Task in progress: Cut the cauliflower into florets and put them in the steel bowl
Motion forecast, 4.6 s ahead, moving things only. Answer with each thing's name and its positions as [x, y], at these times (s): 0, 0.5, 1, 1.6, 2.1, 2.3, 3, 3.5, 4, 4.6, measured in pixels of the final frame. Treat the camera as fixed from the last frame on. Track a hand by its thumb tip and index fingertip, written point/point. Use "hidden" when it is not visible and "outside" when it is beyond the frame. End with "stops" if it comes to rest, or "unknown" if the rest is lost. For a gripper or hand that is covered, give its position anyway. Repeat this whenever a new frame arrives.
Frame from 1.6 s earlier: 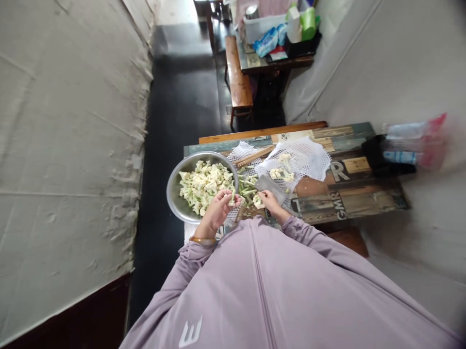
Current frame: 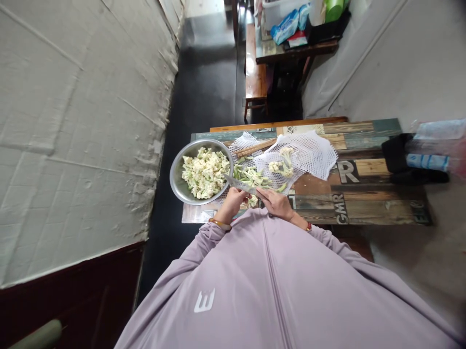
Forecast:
steel cleaver: [244, 186] [263, 185] [268, 163] [263, 166] [265, 165] [272, 167] [278, 172] [279, 174] [259, 150] [230, 148]
cauliflower branch with several florets: [252, 202] [252, 202] [252, 202] [252, 202] [252, 202] [252, 202] [252, 198] [256, 187] [245, 179] [219, 174]
small cauliflower floret: [243, 189] [250, 188] [255, 189] [254, 193] [238, 194] [211, 185] hidden hidden hidden hidden
left hand: [252, 191]/[249, 193] [258, 189]/[255, 192] [262, 192]/[261, 190] [256, 196]/[256, 198] [245, 195]/[243, 196] [219, 184]/[217, 184] [249, 199]/[250, 195] [253, 188]/[252, 191] [233, 177]/[235, 172] [209, 178]/[213, 169]
right hand: [262, 198]/[255, 189] [272, 199]/[268, 198] [264, 184]/[266, 188] [257, 188]/[261, 188] [263, 187]/[265, 190] [268, 187]/[272, 189] [275, 190]/[274, 193] [276, 192]/[275, 195] [252, 175]/[252, 175] [221, 176]/[224, 174]

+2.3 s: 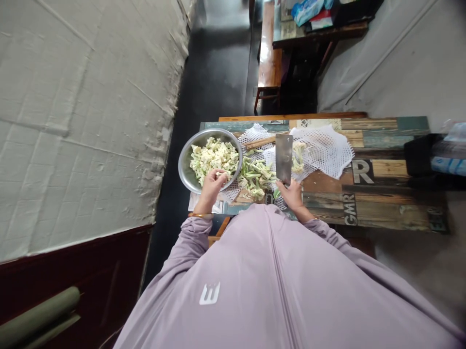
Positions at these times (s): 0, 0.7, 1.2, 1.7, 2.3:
steel cleaver: [284, 161] [289, 167] [291, 169] [273, 142] [243, 138]
cauliflower branch with several florets: [256, 193] [259, 192] [264, 181] [255, 172] [229, 165]
left hand: [228, 176]/[226, 175] [257, 192]/[258, 188] [262, 182]/[261, 184] [244, 169]/[246, 164] [221, 168]/[224, 159]
right hand: [277, 181]/[282, 184] [284, 185]/[283, 188] [286, 187]/[284, 190] [263, 168]/[263, 168] [232, 167]/[234, 165]

